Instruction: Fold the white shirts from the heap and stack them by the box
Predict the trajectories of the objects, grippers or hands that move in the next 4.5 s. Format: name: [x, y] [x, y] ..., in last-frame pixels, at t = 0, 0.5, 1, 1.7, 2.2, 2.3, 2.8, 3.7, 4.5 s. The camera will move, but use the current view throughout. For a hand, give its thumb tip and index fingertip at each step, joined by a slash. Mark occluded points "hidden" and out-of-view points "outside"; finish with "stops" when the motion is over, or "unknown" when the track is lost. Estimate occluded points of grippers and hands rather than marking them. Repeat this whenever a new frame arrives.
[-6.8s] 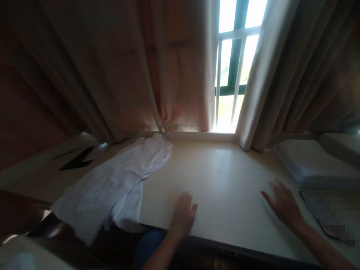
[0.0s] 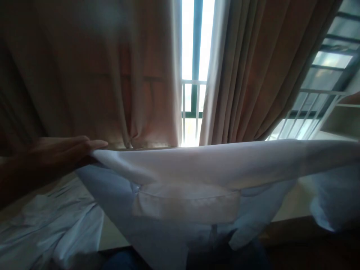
white long-sleeved collared shirt: hidden hidden [196, 208] [189, 213] [190, 209] [190, 207] [184, 213] [187, 216] [184, 217]

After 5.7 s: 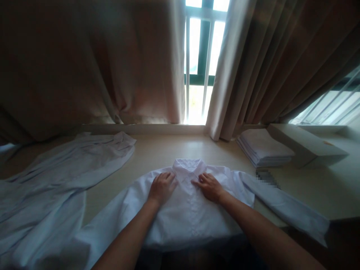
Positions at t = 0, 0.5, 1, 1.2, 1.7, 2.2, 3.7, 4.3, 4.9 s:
left hand: [176, 182]/[176, 177] [176, 182]/[176, 176] [175, 182]/[175, 176] [174, 182]/[175, 176] [178, 189]/[181, 182] [193, 209]/[194, 194] [192, 207]/[194, 193] [183, 175]/[183, 171] [177, 160]/[176, 160]
right hand: [199, 186]/[192, 182] [203, 181]/[199, 178] [197, 179]/[195, 175] [191, 176]/[189, 172] [191, 174]/[190, 175] [192, 172]/[192, 173] [216, 168]/[217, 167] [204, 166]/[200, 159] [207, 164]/[204, 163]

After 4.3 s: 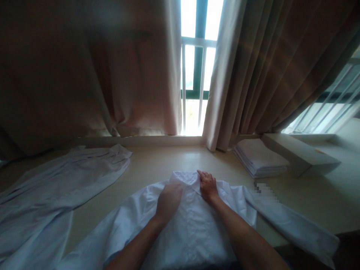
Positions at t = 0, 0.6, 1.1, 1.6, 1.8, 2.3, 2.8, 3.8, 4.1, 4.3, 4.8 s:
white long-sleeved collared shirt: [188, 229] [189, 225] [187, 227] [188, 231] [188, 231] [191, 230] [189, 227] [193, 226] [194, 225] stops
left hand: [180, 189]/[181, 185] [174, 172]/[173, 173] [178, 173]/[180, 173] [185, 184]/[187, 183] [182, 180]/[181, 181] [183, 176]/[185, 173] [173, 171]/[173, 175] [201, 179]/[199, 180] [202, 177]/[198, 180] [204, 173]/[198, 177] [198, 170]/[196, 172]
right hand: [202, 178]/[198, 171] [205, 177]/[202, 175] [202, 176]/[204, 169] [198, 180]/[196, 170] [194, 178]/[196, 177] [192, 173]/[193, 174] [201, 170]/[199, 171] [203, 187]/[205, 183] [201, 190]/[200, 184] [200, 192]/[199, 188] [203, 188]/[203, 183]

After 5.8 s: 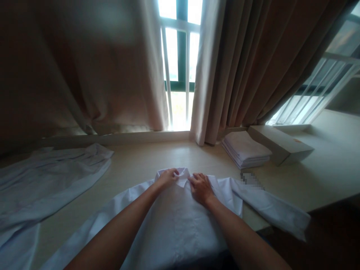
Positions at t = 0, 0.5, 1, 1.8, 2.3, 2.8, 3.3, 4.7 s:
white long-sleeved collared shirt: [180, 225] [180, 221] [180, 221] [179, 222] [177, 226] [176, 224] [175, 233] [175, 233]
left hand: [178, 177]/[179, 175] [182, 173]/[186, 173] unknown
right hand: [191, 183]/[188, 179] [192, 183]/[188, 177] [191, 184]/[188, 180] [191, 184]/[189, 181] [191, 185]/[188, 180] [190, 184]/[186, 177] [192, 183]/[188, 176] [181, 195]/[181, 183]

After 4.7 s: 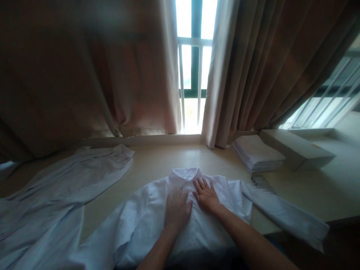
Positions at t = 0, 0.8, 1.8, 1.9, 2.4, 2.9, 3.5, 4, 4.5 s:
white long-sleeved collared shirt: [188, 225] [188, 221] [183, 222] [183, 222] [181, 223] [183, 222] [178, 229] [175, 223] [177, 223]
left hand: [189, 201]/[190, 192] [189, 199]/[188, 191] [188, 200]/[187, 191] [189, 199]/[187, 190] [188, 199]/[187, 190] [185, 201]/[187, 189] [132, 205]/[127, 205] [133, 190]/[131, 194] [91, 222]/[84, 224]
right hand: [194, 192]/[193, 182] [197, 166]/[199, 166] [193, 167]/[195, 165] [194, 169]/[195, 166] [186, 169]/[187, 165] [176, 191]/[171, 186] [169, 191]/[167, 186] [162, 186]/[165, 175] [172, 184]/[172, 174]

